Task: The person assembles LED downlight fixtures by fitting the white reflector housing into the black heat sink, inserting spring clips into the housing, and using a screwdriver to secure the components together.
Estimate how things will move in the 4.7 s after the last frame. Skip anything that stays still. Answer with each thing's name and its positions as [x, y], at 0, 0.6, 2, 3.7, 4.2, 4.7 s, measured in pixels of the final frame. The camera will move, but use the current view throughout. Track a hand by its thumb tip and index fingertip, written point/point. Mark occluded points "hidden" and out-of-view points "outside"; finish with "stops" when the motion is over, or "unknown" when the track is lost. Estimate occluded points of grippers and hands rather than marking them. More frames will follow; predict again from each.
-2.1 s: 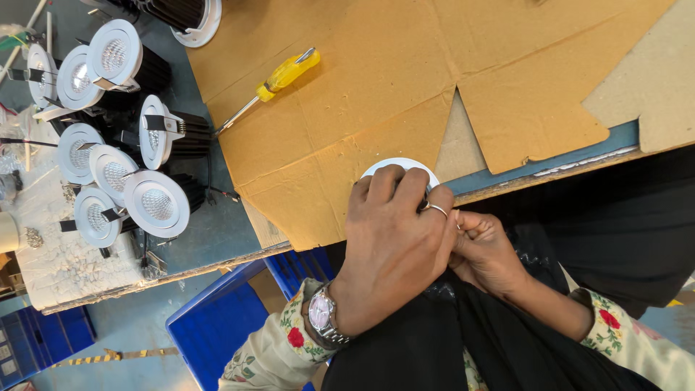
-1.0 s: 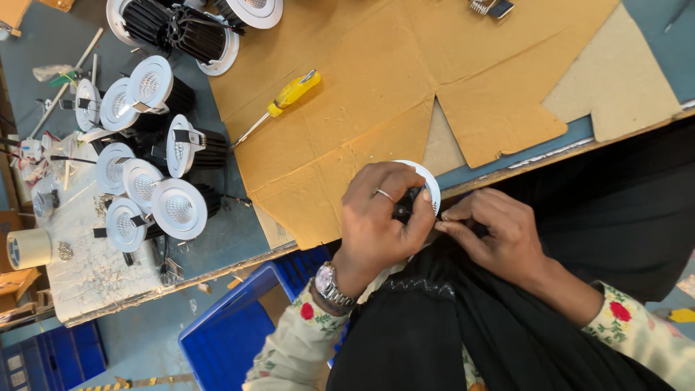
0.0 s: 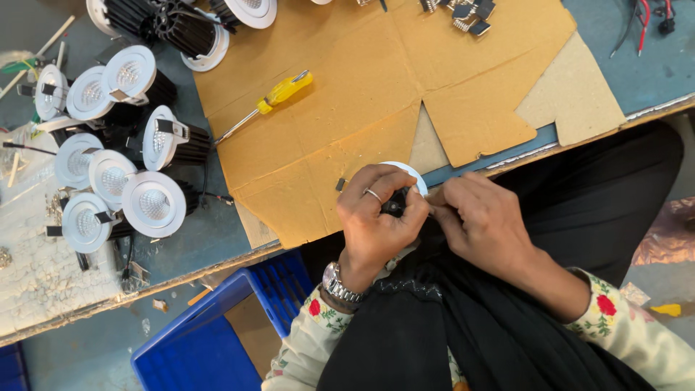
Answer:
left hand: [411, 188]/[409, 178] [410, 183]/[409, 173] [424, 181]/[420, 173] unknown
right hand: [435, 203]/[437, 201] [441, 210]/[431, 201] [441, 216]/[433, 199] [314, 243]/[303, 229] [306, 236]/[296, 222] [312, 201]/[307, 196]

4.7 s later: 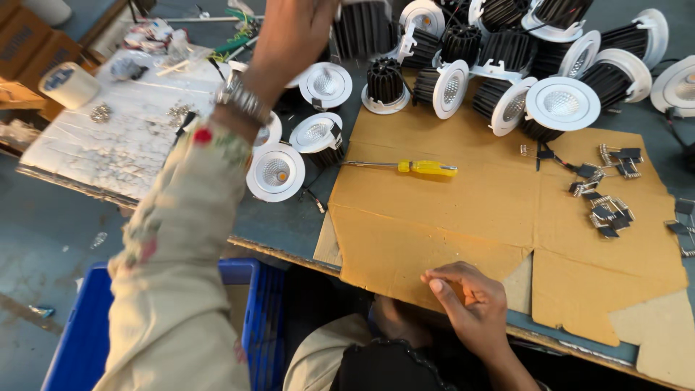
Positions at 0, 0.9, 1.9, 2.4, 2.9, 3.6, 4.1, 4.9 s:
white downlight with black heat sink and cable: hidden [470, 356] [470, 362] [447, 331] [457, 312] [469, 250] stops
right hand: [435, 281]/[431, 274] [506, 337]/[504, 322] [498, 341]/[497, 329] [499, 332]/[480, 309] [479, 339]/[482, 305] [509, 265]/[512, 261] [646, 176]/[656, 164] [631, 170]/[620, 164]

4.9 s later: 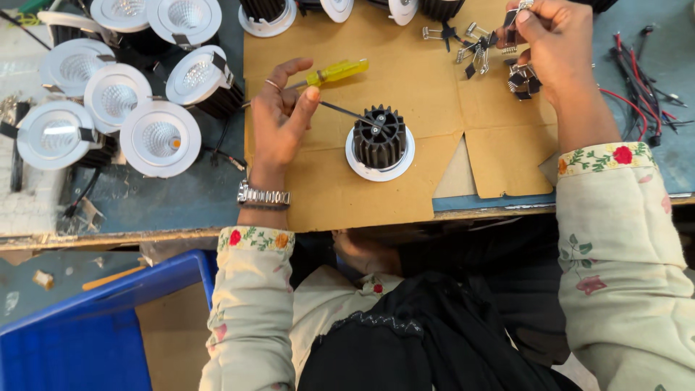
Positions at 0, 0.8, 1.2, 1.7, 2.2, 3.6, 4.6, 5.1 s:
white downlight with black heat sink and cable: [380, 142] [380, 142] [380, 142] [380, 142] [380, 142] [411, 179] [444, 180] [439, 176]
metal spring clip with black tab: [517, 15] [471, 40] [489, 36] [496, 101] [434, 186] [426, 235] [435, 223] [432, 227]
left hand: [315, 88]/[306, 64] [309, 198]/[300, 183] [325, 203]/[310, 188] [352, 140]/[344, 141] [421, 194]/[404, 195] [386, 190]/[434, 169] [443, 215]/[450, 185] [455, 216]/[448, 193]
right hand: [520, 13]/[510, 11] [475, 42]/[484, 42] [504, 25]/[502, 23] [498, 105]/[515, 64] [427, 186]/[434, 172] [430, 242]/[422, 233] [436, 230]/[426, 229] [428, 237]/[420, 244]

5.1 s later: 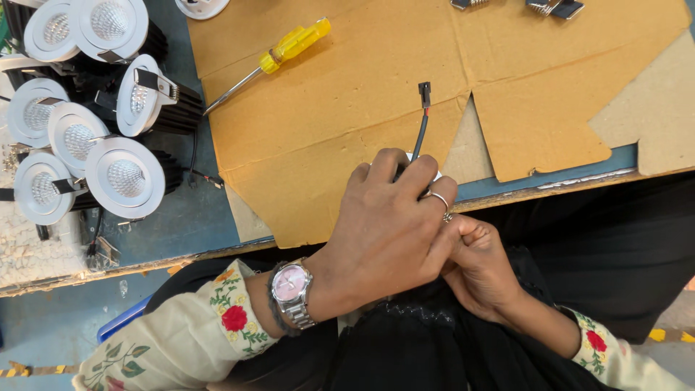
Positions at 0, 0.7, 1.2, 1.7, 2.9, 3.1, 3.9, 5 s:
white downlight with black heat sink and cable: [418, 185] [411, 191] [404, 214] [347, 169] stops
yellow-handled screwdriver: [268, 64] [268, 64] [268, 64] [277, 57] [312, 76] [314, 72] [337, 63] outside
metal spring clip with black tab: [447, 218] [449, 222] [432, 238] [384, 178] [381, 189] [376, 189] [386, 172] [386, 164]
left hand: [455, 229]/[440, 198] [434, 232]/[443, 200] [423, 246]/[430, 209] [296, 47]/[267, 1] [290, 43]/[315, 39] [306, 32]/[327, 42] [323, 36]/[341, 53] outside
right hand: [443, 233]/[436, 241] [443, 228]/[454, 224] [430, 241]/[443, 232] [378, 194]/[396, 181] [379, 201]/[389, 188] [379, 201]/[389, 190] [399, 172]/[404, 169] [401, 173]/[412, 169]

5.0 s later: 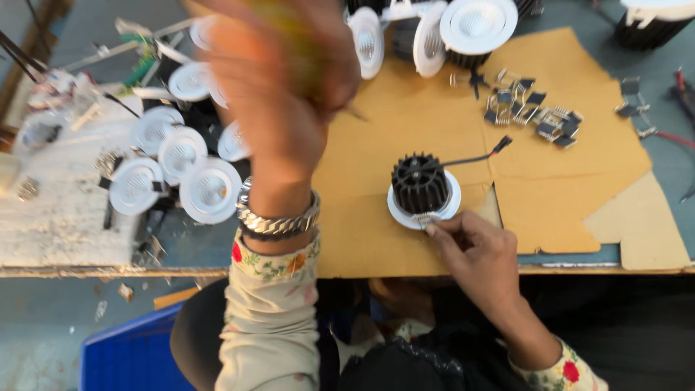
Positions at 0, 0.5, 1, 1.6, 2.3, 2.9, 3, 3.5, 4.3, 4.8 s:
white downlight with black heat sink and cable: [422, 190] [431, 189] [408, 196] [400, 178] [400, 178] [400, 178] [400, 178] [421, 228] [425, 233] [424, 232]
yellow-handled screwdriver: [304, 65] [376, 97] stops
metal spring clip with black tab: hidden hidden [510, 79] [441, 188] [448, 224] [441, 281] [433, 279] [442, 275] [449, 279] [442, 277]
left hand: [313, 52]/[347, 75] [441, 178]/[419, 140] [372, 200]/[426, 196] [414, 189]/[402, 211] [443, 228]/[438, 228] [438, 233]/[434, 186] [424, 204]/[444, 159] [435, 261]/[454, 223] [463, 254]/[456, 237] [451, 259]/[457, 238]
right hand: [433, 228]/[442, 229] [549, 187]/[545, 181] [517, 77]/[520, 71] [438, 185]/[451, 192] [467, 212]/[460, 208] [448, 293]/[445, 272] [440, 292]/[434, 277] [444, 283]/[437, 279] [438, 279]/[429, 284] [438, 280]/[442, 278]

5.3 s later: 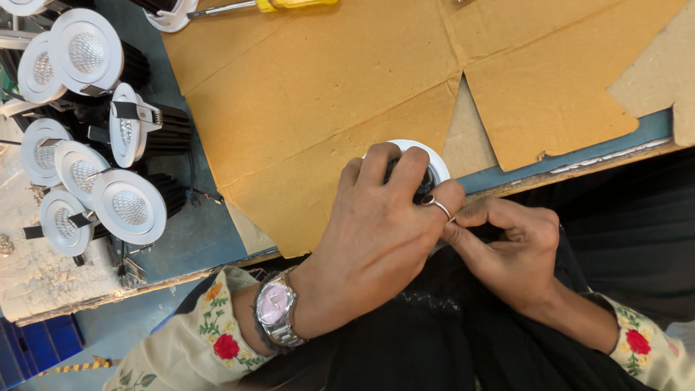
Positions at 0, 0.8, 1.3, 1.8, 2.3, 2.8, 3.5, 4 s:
white downlight with black heat sink and cable: [416, 172] [419, 174] [395, 203] [366, 202] stops
yellow-handled screwdriver: [264, 4] [264, 4] [264, 4] [280, 8] [108, 262] [251, 212] [317, 217] [248, 214]
metal spring clip with black tab: [450, 222] [443, 213] [416, 200] [390, 187] [390, 205] hidden hidden [394, 223]
left hand: [440, 222]/[449, 194] [433, 229]/[437, 196] [382, 282]/[404, 248] [314, 7]/outside [325, 214]/[326, 197] [288, 226]/[305, 176] [345, 230]/[336, 204] [215, 210]/[270, 195]
right hand: [443, 222]/[460, 216] [444, 222]/[452, 213] [444, 230]/[458, 231] [395, 191]/[410, 192] [394, 212]/[410, 213] [396, 221]/[416, 221] [397, 221]/[407, 220] [406, 215]/[413, 214]

